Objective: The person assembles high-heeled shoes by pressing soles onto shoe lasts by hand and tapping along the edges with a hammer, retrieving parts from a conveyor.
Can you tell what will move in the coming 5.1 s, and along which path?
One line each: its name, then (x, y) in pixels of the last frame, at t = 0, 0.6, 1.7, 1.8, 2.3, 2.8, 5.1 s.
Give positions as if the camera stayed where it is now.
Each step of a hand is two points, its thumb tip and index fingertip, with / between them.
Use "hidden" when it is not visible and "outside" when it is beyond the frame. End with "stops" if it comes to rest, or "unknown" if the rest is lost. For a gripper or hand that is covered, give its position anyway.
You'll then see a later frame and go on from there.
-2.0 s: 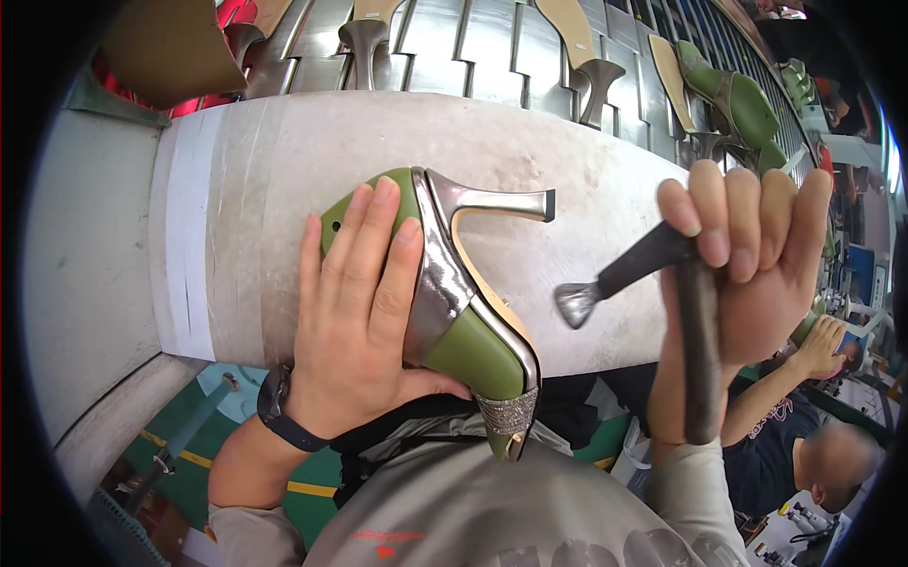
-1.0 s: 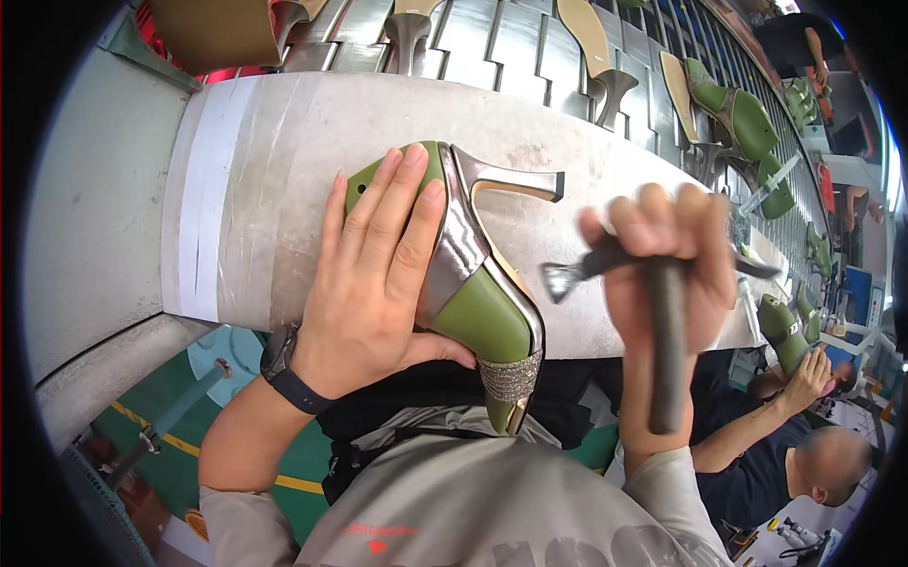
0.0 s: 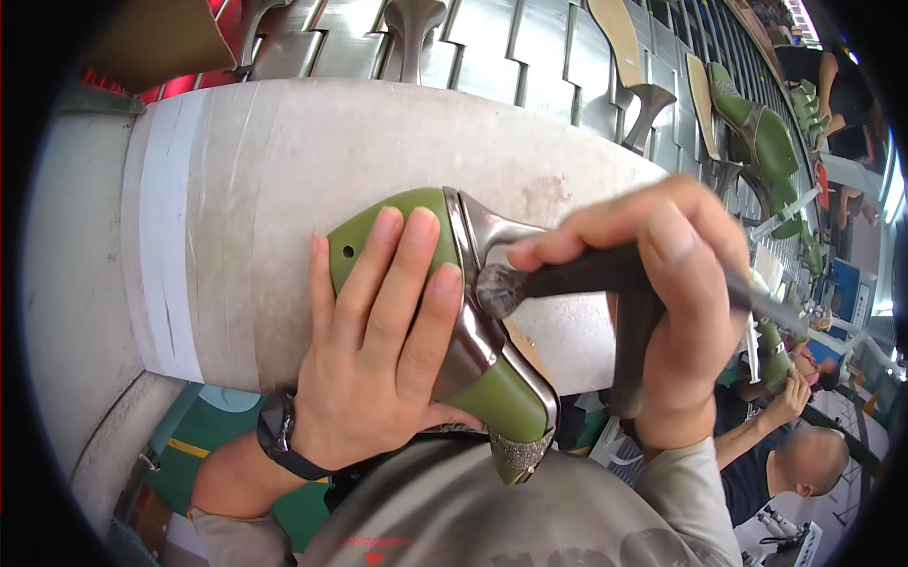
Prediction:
black cobbler's hammer: (631, 283) (627, 310) (623, 270) stops
silver high-heeled shoe on green last: (465, 333) (457, 337) outside outside (613, 9) stops
green last with silver rhinestone upper: hidden hidden outside outside outside outside (322, 154)
tan sole with metallic high heel: (704, 119) (704, 119) (704, 119) (704, 119) (703, 100) outside (499, 250)
left hand: (487, 405)/(451, 251) (482, 397)/(435, 244) (565, 81)/(547, 84) (587, 205)/(570, 137) (573, 245)/(583, 199) (544, 248)/(557, 199) (222, 273)/(275, 191)
right hand: (663, 203)/(594, 237) (658, 243)/(601, 271) (592, 111)/(716, 39) outside (697, 142)/(702, 125) (724, 19)/(720, 15) (504, 267)/(480, 296)

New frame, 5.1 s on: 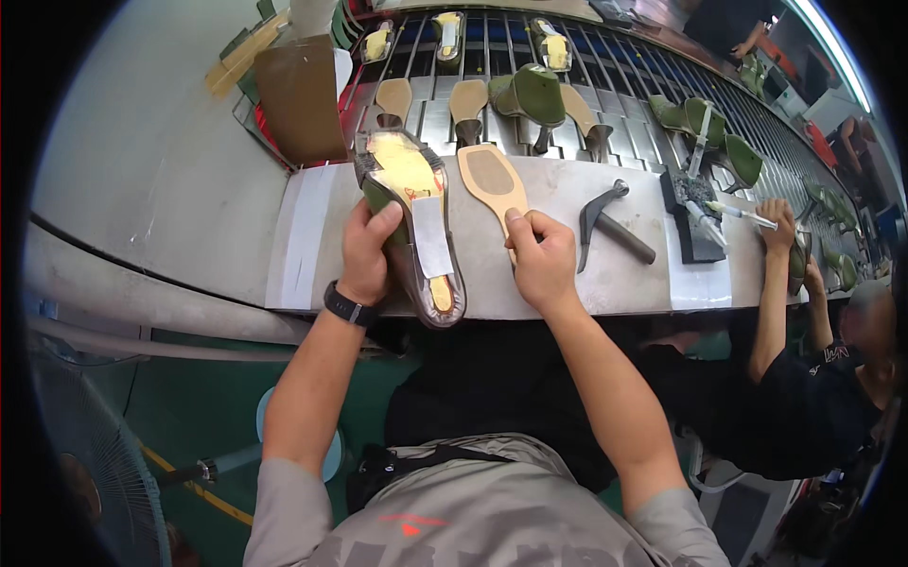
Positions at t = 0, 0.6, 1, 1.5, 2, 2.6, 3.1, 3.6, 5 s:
green last with silver rhinestone upper: (416, 220) (411, 217) (425, 233) (445, 237) (452, 225) (471, 272) (470, 303) (477, 313) (488, 298)
tan sole with metallic high heel: (504, 198) (502, 203) (510, 216) (567, 338) (558, 323) (476, 345) (471, 356) (483, 359) (488, 348)
left hand: (390, 196)/(409, 184) (374, 163)/(407, 154) (371, 164)/(410, 162) (375, 166)/(414, 161) (416, 149)/(425, 108) (291, 255)/(423, 191) (383, 362)/(422, 235) (425, 348)/(447, 233) (370, 300)/(448, 219)
right hand: (510, 209)/(510, 244) (511, 227)/(517, 244) (524, 277)/(529, 251) (591, 398)/(575, 384) (554, 323)/(525, 317) (464, 348)/(439, 364) (456, 362)/(451, 394) (470, 366)/(456, 384) (481, 355)/(461, 368)

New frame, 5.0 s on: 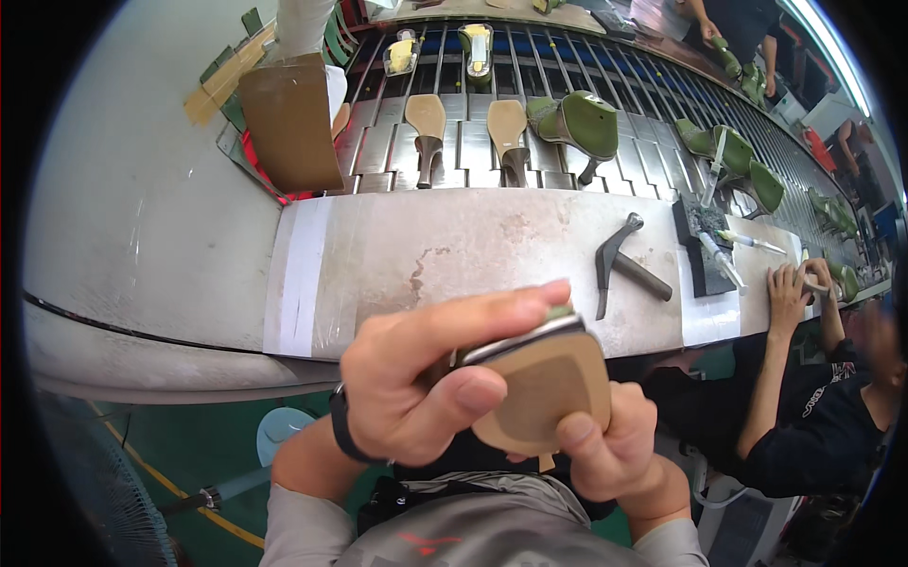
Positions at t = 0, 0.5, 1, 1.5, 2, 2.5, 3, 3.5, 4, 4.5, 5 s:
green last with silver rhinestone upper: (522, 333) (472, 364) (460, 351) (434, 325) (423, 313) (553, 299) (506, 328) (461, 348) (433, 345) (432, 339) (457, 319)
tan sole with metallic high heel: (542, 397) (457, 451) (425, 422) (392, 376) (390, 358) (514, 337) (480, 345) (501, 387) (457, 370) (456, 352) (487, 315)
left hand: (487, 404)/(540, 307) (452, 408)/(409, 372) (425, 362)/(374, 311) (356, 274)/(329, 245) (338, 248)/(317, 225) (515, 203)/(502, 169) (364, 250)/(427, 243) (424, 254)/(476, 275) (392, 267)/(470, 285) (400, 228)/(471, 261) (481, 217)/(492, 226)
right hand: (550, 416)/(524, 422) (453, 477)/(472, 466) (435, 440)/(469, 444) (431, 407)/(463, 405) (442, 376)/(467, 383) (510, 332)/(582, 216) (583, 383)/(580, 351) (524, 424)/(523, 385) (473, 370)/(474, 334) (467, 331)/(468, 300) (478, 289)/(511, 295)

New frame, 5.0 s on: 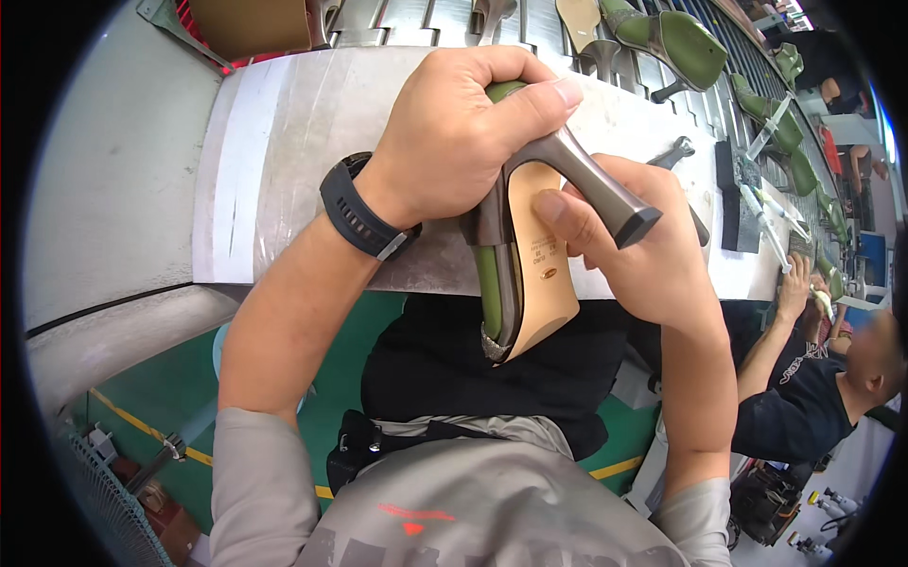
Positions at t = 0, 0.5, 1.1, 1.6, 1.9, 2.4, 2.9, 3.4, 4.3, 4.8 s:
black cobbler's hammer: (672, 164) (672, 164) (672, 164) (672, 164) (672, 164) (672, 164) (672, 164) (672, 164) (705, 207) (700, 116)
green last with silver rhinestone upper: (494, 234) (499, 242) (499, 250) (502, 173) (471, 190) (479, 194) (486, 180) (489, 167) (522, 167) (524, 176)
tan sole with metallic high heel: (541, 234) (547, 240) (550, 227) (494, 216) (487, 241) (472, 249) (480, 239) (494, 230) (530, 227) (557, 213)
left hand: (562, 90)/(561, 108) (560, 57)/(565, 106) (555, 67)/(559, 80) (375, 149)/(371, 109) (429, 268)/(409, 223) (464, 251)/(446, 216) (440, 230)/(446, 214) (458, 219)/(454, 195) (557, 180)/(538, 122) (545, 197)/(538, 133)
right hand: (538, 194)/(570, 208) (522, 194)/(561, 208) (522, 232)/(575, 220) (501, 243)/(526, 160) (518, 239)/(527, 179) (489, 246)/(521, 223) (508, 225)/(527, 199) (518, 218)/(544, 210) (663, 198)/(653, 162) (653, 116)/(626, 105)

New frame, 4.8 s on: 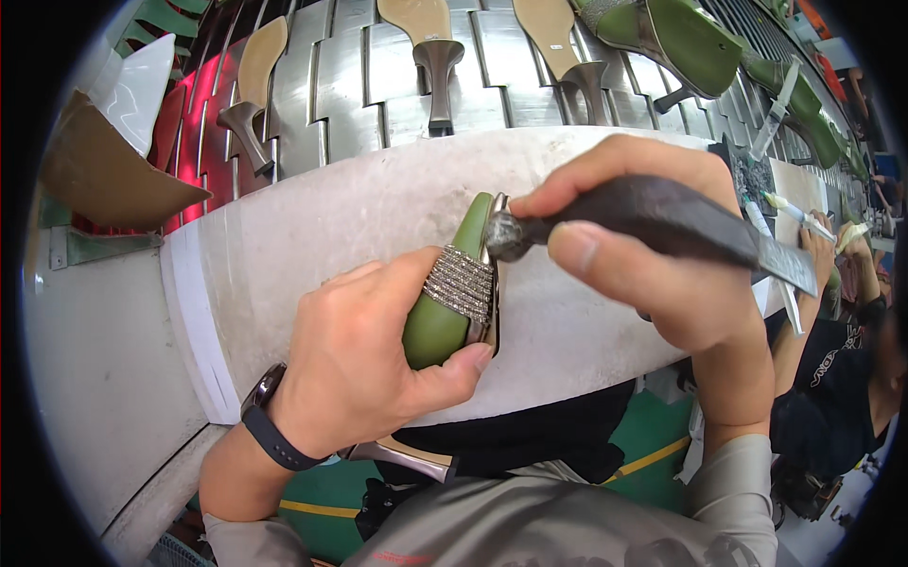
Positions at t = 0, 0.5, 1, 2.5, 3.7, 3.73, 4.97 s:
black cobbler's hammer: (653, 220) (625, 345) (552, 450) (434, 509) (444, 476) (443, 481) (613, 429)
green last with silver rhinestone upper: (433, 326) (431, 325) (415, 322) (420, 329) (382, 343) (382, 343) (417, 315)
tan sole with metallic high heel: (475, 361) (463, 372) (423, 390) (420, 392) (401, 373) (400, 372) (414, 381)
left hand: (459, 346)/(445, 255) (456, 337)/(441, 258) (448, 307)/(414, 305) (435, 337)/(409, 288) (417, 305)/(406, 278) (419, 306)/(408, 276) (466, 354)/(428, 225)
right hand: (568, 243)/(539, 206) (555, 369)/(541, 298) (499, 413)/(505, 365) (404, 459)/(388, 437) (399, 438)/(393, 410) (406, 440)/(401, 417) (587, 397)/(607, 336)

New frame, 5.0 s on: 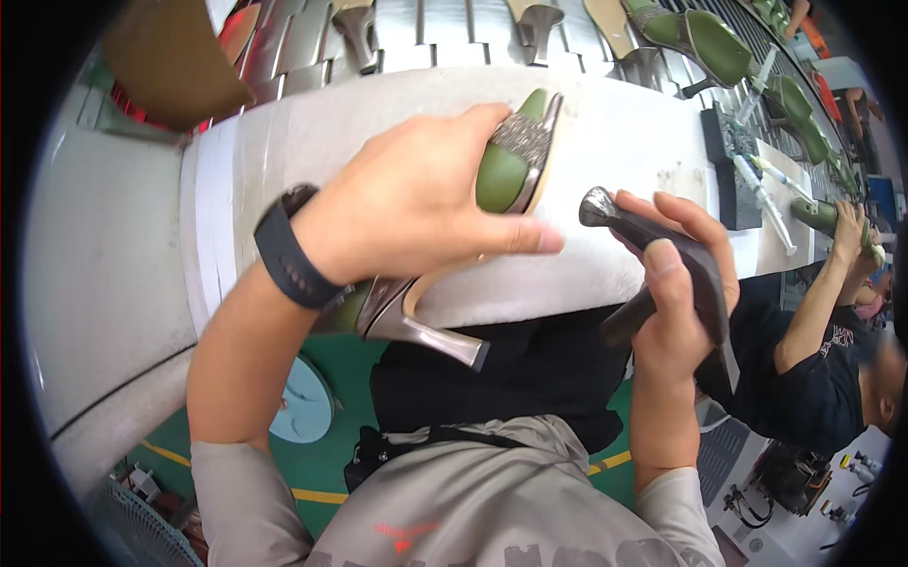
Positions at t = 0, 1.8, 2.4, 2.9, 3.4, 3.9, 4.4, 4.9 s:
black cobbler's hammer: (681, 262) (811, 483) (616, 373) (615, 356) (568, 491) (604, 331) (593, 285) (593, 385)
green last with silver rhinestone upper: (482, 191) (455, 346) (374, 262) (380, 268) (388, 254) (380, 268) (367, 263) (369, 257)
tan sole with metallic high heel: (468, 264) (568, 486) (441, 260) (435, 249) (446, 239) (437, 244) (424, 240) (425, 242)
left hand: (532, 222)/(498, 119) (596, 442)/(683, 371) (462, 335)/(419, 300) (445, 333)/(431, 318) (471, 332)/(433, 302) (439, 327)/(433, 311) (468, 333)/(428, 306) (435, 340)/(434, 319)
right hand: (652, 240)/(658, 196) (728, 566)/(757, 467) (559, 385)/(553, 341) (534, 396)/(527, 334) (504, 477)/(503, 447) (536, 332)/(529, 282) (528, 300)/(517, 263) (518, 399)/(518, 337)

